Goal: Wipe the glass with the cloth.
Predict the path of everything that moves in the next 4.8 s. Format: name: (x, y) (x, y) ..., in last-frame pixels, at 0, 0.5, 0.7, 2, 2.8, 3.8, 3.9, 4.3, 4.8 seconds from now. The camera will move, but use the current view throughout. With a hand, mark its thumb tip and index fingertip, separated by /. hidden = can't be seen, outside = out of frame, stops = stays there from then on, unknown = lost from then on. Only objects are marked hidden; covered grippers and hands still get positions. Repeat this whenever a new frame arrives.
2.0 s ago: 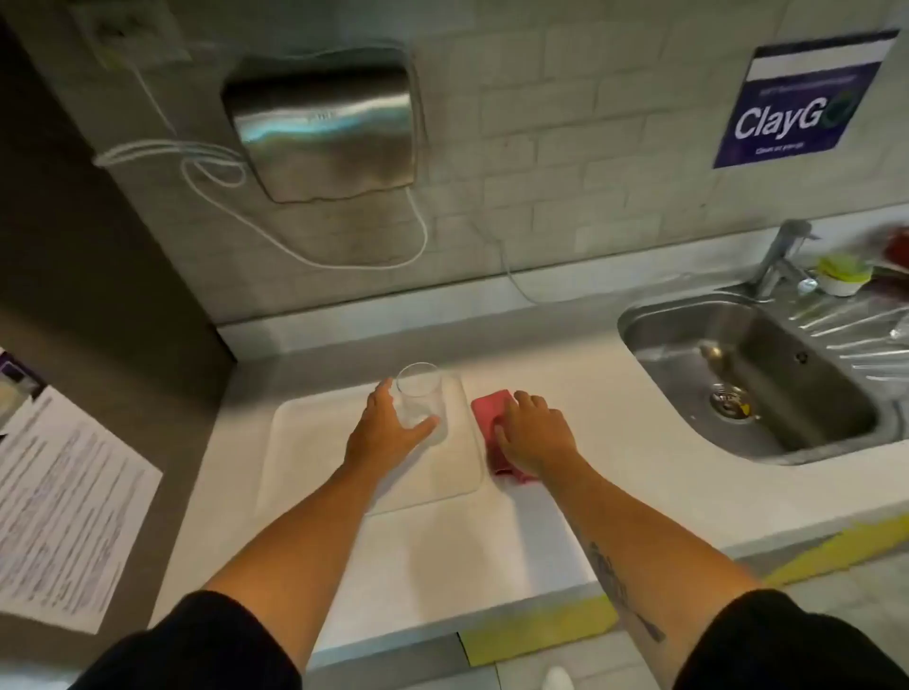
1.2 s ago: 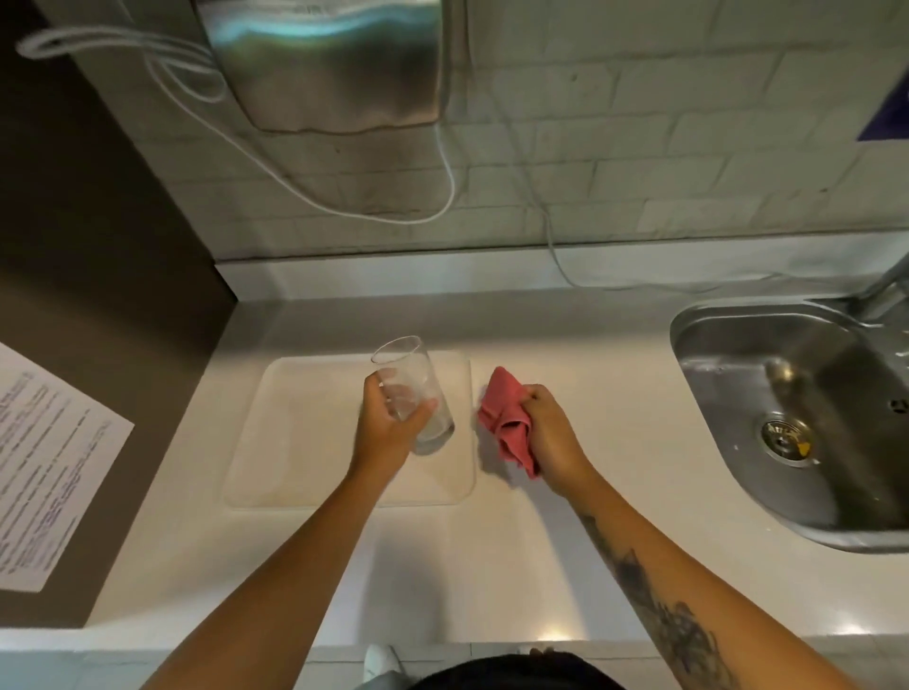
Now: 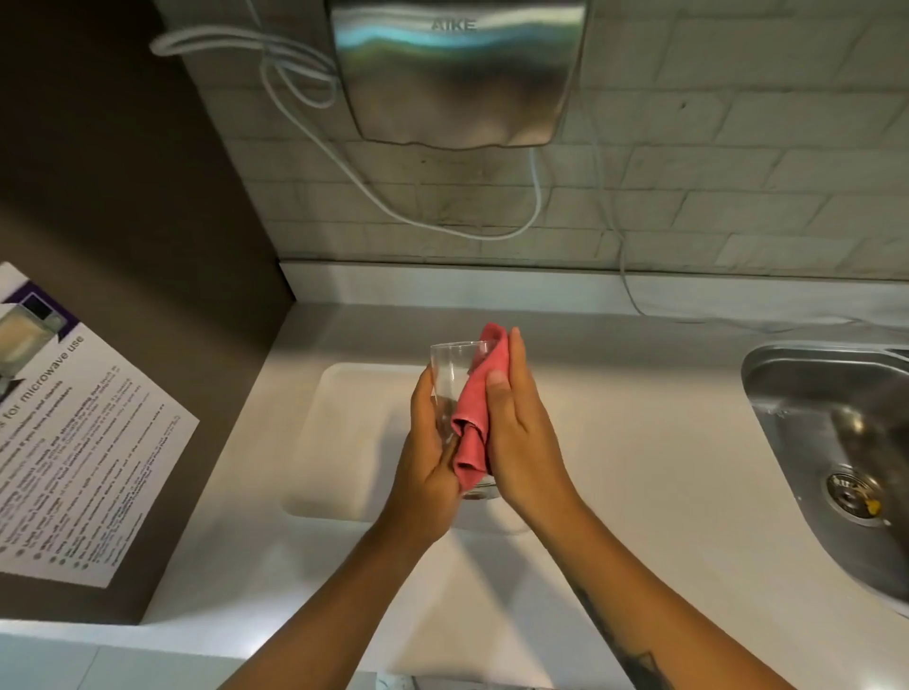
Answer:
clear drinking glass: (463, 415) (481, 416) (480, 417) (502, 405) (489, 385) (509, 374) (503, 382) (496, 381) (506, 379)
red cloth: (479, 408) (493, 440) (494, 428) (516, 410) (502, 437) (518, 437) (514, 446) (514, 425) (522, 401)
left hand: (486, 415)/(452, 360) (494, 414)/(457, 360) (490, 413)/(471, 370) (493, 398)/(487, 353) (478, 382)/(473, 331) (515, 384)/(469, 319) (507, 377)/(469, 326) (493, 373)/(490, 339) (499, 368)/(497, 335)
right hand: (494, 371)/(510, 326) (510, 391)/(524, 340) (514, 383)/(527, 334) (537, 371)/(550, 315) (512, 402)/(529, 333) (530, 404)/(560, 336) (521, 411)/(555, 342) (527, 389)/(553, 322) (540, 352)/(543, 298)

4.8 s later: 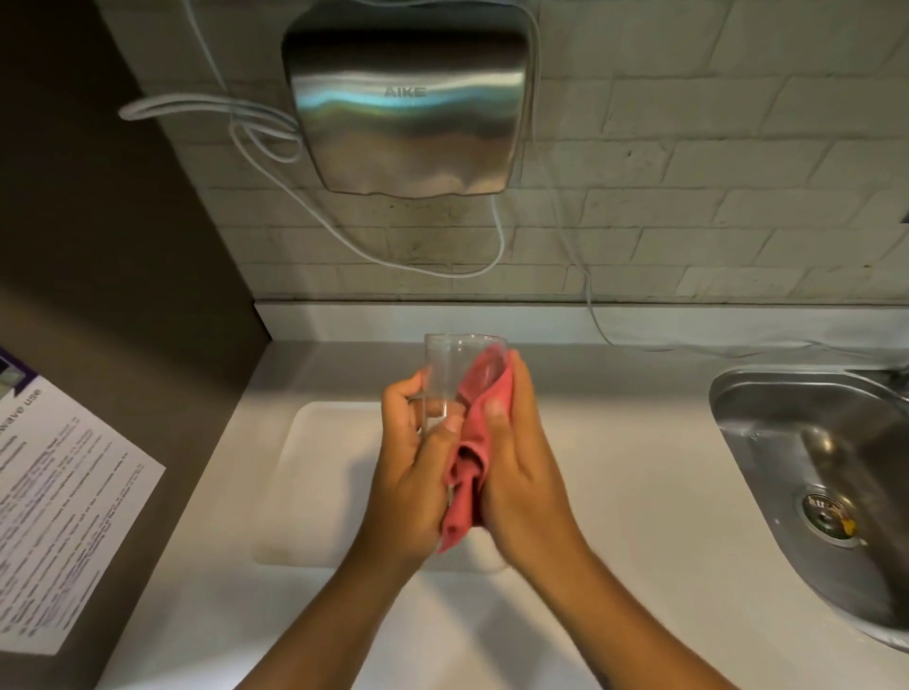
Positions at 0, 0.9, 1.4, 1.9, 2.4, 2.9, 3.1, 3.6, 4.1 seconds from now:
clear drinking glass: (462, 420) (459, 394) (475, 395) (482, 403) (479, 398) (488, 406) (472, 392) (488, 411) (467, 385)
red cloth: (477, 441) (469, 444) (487, 424) (496, 393) (501, 405) (501, 406) (489, 431) (511, 386) (479, 426)
left hand: (454, 410)/(451, 377) (451, 385)/(445, 359) (459, 390)/(456, 361) (463, 387)/(467, 362) (475, 396)/(447, 352) (466, 380)/(470, 364) (470, 380)/(457, 363) (486, 386)/(473, 366) (463, 369)/(452, 356)
right hand: (491, 394)/(497, 339) (481, 405)/(503, 340) (503, 377)/(507, 326) (524, 350)/(518, 309) (510, 375)/(533, 316) (519, 371)/(531, 318) (503, 397)/(521, 332) (527, 347)/(533, 293) (490, 395)/(512, 326)

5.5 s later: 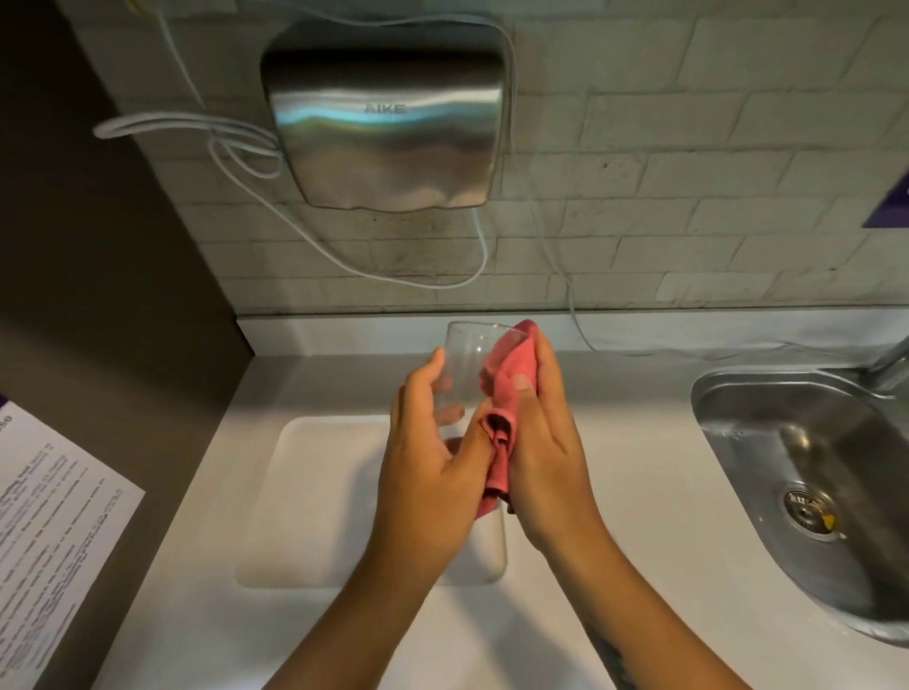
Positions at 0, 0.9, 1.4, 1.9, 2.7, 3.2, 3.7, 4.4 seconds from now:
clear drinking glass: (477, 405) (479, 416) (455, 388) (454, 383) (469, 393) (474, 398) (473, 404) (469, 392)
red cloth: (504, 413) (504, 391) (478, 431) (467, 445) (482, 464) (493, 420) (496, 404) (496, 431)
left hand: (483, 407)/(442, 350) (464, 397)/(465, 365) (443, 369)/(433, 339) (440, 366)/(427, 329) (467, 384)/(451, 334) (479, 391)/(463, 344) (469, 391)/(461, 344) (471, 390)/(430, 330)
right hand: (515, 369)/(528, 316) (518, 352)/(500, 315) (484, 399)/(511, 326) (479, 412)/(500, 336) (483, 427)/(504, 354) (504, 378)/(513, 316) (509, 368)/(524, 303) (498, 395)/(503, 331)

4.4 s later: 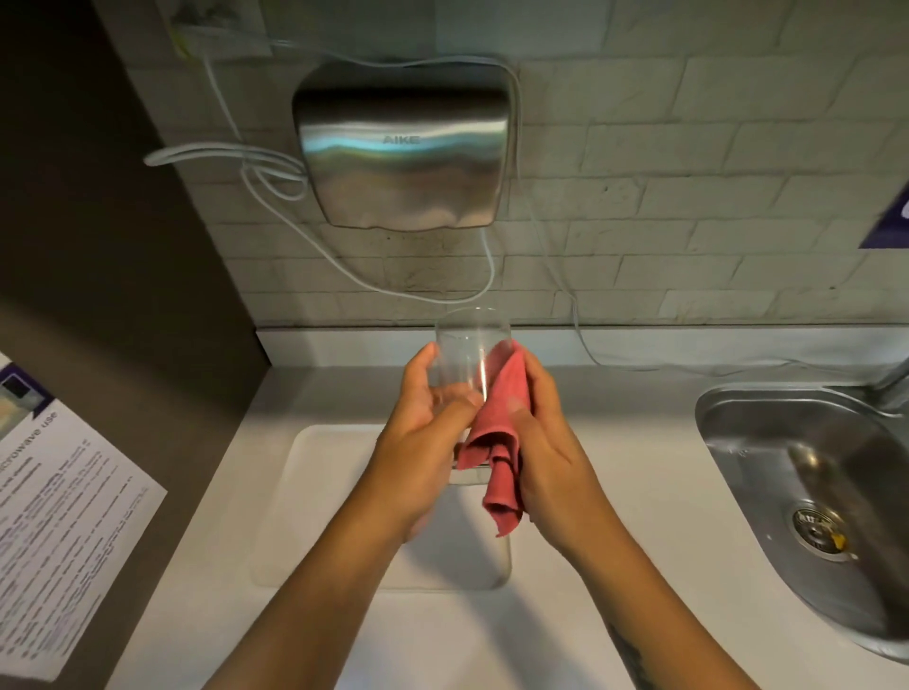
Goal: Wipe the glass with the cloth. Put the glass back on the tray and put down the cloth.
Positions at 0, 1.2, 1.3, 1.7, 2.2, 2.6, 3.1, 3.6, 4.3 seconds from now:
clear drinking glass: (474, 396) (450, 366) (450, 366) (458, 361) (449, 375) (446, 416) (461, 462) stops
red cloth: (498, 431) (515, 410) (511, 406) (499, 414) (488, 455) (535, 494) (562, 542) (566, 537) (573, 557)
left hand: (475, 393)/(439, 338) (452, 347)/(402, 317) (455, 348)/(403, 316) (452, 356)/(420, 324) (456, 384)/(402, 326) (475, 447)/(426, 378) (479, 495)/(444, 436) (460, 493)/(451, 484) (555, 537)/(559, 522)
right hand: (501, 397)/(506, 340) (505, 429)/(500, 352) (485, 444)/(497, 357) (460, 441)/(508, 359) (492, 414)/(486, 376) (557, 456)/(530, 437) (582, 508)/(549, 488) (561, 506)/(555, 473) (572, 552)/(558, 506)

